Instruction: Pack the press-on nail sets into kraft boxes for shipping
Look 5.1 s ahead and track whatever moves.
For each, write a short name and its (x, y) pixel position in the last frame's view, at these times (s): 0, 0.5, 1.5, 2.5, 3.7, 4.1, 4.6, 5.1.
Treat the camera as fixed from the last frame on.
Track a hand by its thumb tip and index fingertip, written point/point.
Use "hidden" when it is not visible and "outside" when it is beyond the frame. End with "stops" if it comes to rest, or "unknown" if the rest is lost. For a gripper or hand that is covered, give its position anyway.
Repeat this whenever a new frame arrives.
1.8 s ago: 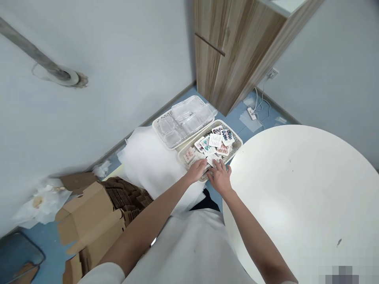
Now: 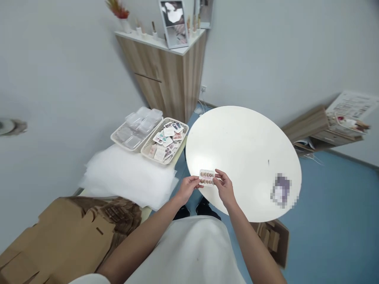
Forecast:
white card of pink-brown press-on nails: (207, 177) (242, 176) (245, 175) (231, 176) (196, 156) (198, 155) (198, 150) (198, 149)
left hand: (202, 179)/(204, 181) (237, 176)/(235, 176) (242, 166)/(240, 164) (227, 173)/(225, 170) (192, 162)/(193, 153) (190, 166)/(194, 159) (192, 161)/(195, 154) (192, 161)/(195, 154)
right hand: (215, 178)/(215, 170) (251, 177)/(248, 172) (250, 178)/(247, 179) (235, 184)/(237, 171) (198, 165)/(202, 154) (193, 169)/(198, 160) (194, 165)/(199, 155) (194, 164)/(199, 155)

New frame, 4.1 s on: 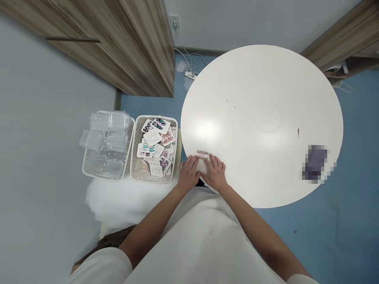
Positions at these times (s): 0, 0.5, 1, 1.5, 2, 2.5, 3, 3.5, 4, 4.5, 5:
white card of pink-brown press-on nails: (203, 155) (201, 147) stops
left hand: (198, 171)/(200, 160) (198, 165)/(198, 153) (198, 165)/(198, 154) (199, 171)/(201, 160) (209, 182)/(213, 172) (228, 203)/(230, 192) (220, 221)/(220, 209) (184, 236)/(182, 223) (149, 234)/(143, 219) (104, 181)/(101, 171) (74, 156)/(86, 149)
right hand: (202, 173)/(205, 160) (202, 168)/(204, 153) (202, 167)/(204, 153) (210, 177)/(214, 161) (224, 196)/(223, 181) (245, 207)/(238, 192) (236, 218)/(226, 205) (204, 224)/(196, 210) (171, 210)/(165, 198) (109, 164)/(106, 151) (92, 154)/(93, 141)

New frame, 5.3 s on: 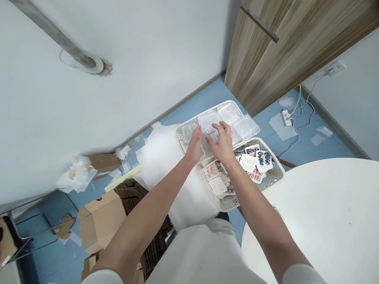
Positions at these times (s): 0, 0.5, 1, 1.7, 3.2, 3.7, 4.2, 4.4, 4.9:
small clear hinged plastic case: (207, 144) (210, 179) (245, 277) outside outside outside outside outside outside
left hand: (198, 131)/(201, 125) (203, 189)/(197, 173) outside/(225, 251) outside outside outside outside outside outside
right hand: (208, 137)/(213, 125) (217, 198)/(218, 190) outside outside outside outside outside outside outside

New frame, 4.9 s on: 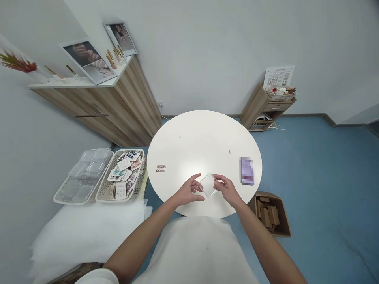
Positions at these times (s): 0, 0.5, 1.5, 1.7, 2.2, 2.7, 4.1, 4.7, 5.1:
small clear hinged plastic case: (209, 185) (205, 186) (211, 183) (209, 182) (205, 180) (206, 183) (206, 175) stops
left hand: (204, 199)/(202, 176) (204, 197)/(201, 176) (204, 197)/(203, 187) (204, 197)/(203, 188) (203, 195)/(200, 186) (202, 193)/(200, 186) (189, 196)/(186, 191) (158, 174)/(155, 166) (160, 175)/(159, 166)
right hand: (215, 183)/(213, 178) (209, 198)/(208, 179) (215, 179)/(211, 181) (214, 178)/(209, 181) (215, 181)/(211, 180) (212, 191)/(212, 186) (213, 186)/(216, 179) (172, 178)/(177, 168) (166, 176)/(168, 164)

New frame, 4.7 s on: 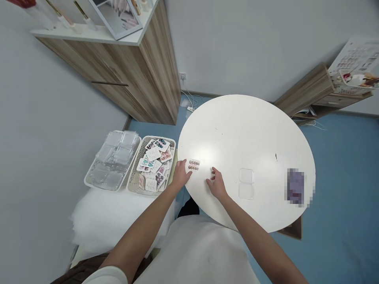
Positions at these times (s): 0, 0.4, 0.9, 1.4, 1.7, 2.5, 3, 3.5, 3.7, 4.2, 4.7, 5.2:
white card of pink-brown press-on nails: (194, 165) (194, 166) (199, 170) (228, 185) (246, 191) (246, 189) (246, 190) (245, 189) (246, 191) (254, 198) (267, 210) (265, 216)
small clear hinged plastic case: (246, 184) (246, 184) (246, 184) (246, 184) (246, 184) (246, 184) (247, 183) (247, 183) (247, 185) (256, 191) (270, 204) (267, 217)
left hand: (191, 171)/(187, 160) (192, 171)/(191, 160) (196, 175)/(196, 163) (223, 191)/(224, 177) (241, 198)/(242, 184) (241, 198)/(241, 184) (240, 198)/(242, 186) (242, 198)/(236, 185) (243, 197)/(239, 188) (250, 198)/(245, 191) (261, 210)/(255, 200) (255, 214)/(252, 205)
right hand: (209, 179)/(213, 168) (199, 174)/(201, 160) (203, 180)/(207, 163) (231, 193)/(234, 176) (250, 200)/(250, 184) (250, 199)/(249, 184) (251, 199)/(249, 183) (252, 198)/(252, 182) (253, 197)/(250, 183) (264, 196)/(258, 187) (281, 199)/(271, 191) (280, 215)/(270, 203)

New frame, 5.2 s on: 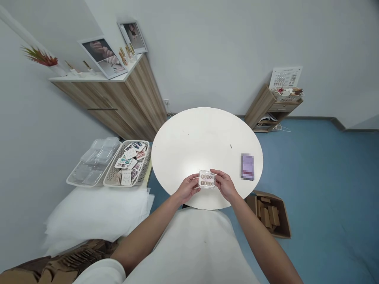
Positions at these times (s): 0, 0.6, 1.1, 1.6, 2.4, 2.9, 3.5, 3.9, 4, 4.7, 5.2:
white card of pink-brown press-on nails: (207, 180) (199, 190) (205, 187) (215, 179) (214, 177) (186, 172) (159, 161) stops
small clear hinged plastic case: (207, 179) (198, 190) (204, 187) (215, 179) (214, 177) (186, 172) (159, 161) stops
left hand: (199, 179)/(201, 176) (191, 189)/(193, 185) (195, 184)/(197, 181) (210, 183)/(211, 181) (210, 181)/(208, 179) (183, 177)/(180, 172) (156, 163)/(155, 161) (157, 165)/(155, 162) (157, 169)/(154, 165) (128, 207)/(127, 208) (126, 213)/(127, 215)
right hand: (215, 175)/(212, 171) (204, 193)/(205, 186) (209, 190)/(210, 182) (222, 183)/(221, 176) (219, 179)/(219, 173) (191, 175)/(193, 169) (159, 165)/(166, 159) (161, 167)/(168, 160) (162, 169)/(170, 161) (146, 205)/(146, 196) (130, 218)/(128, 204)

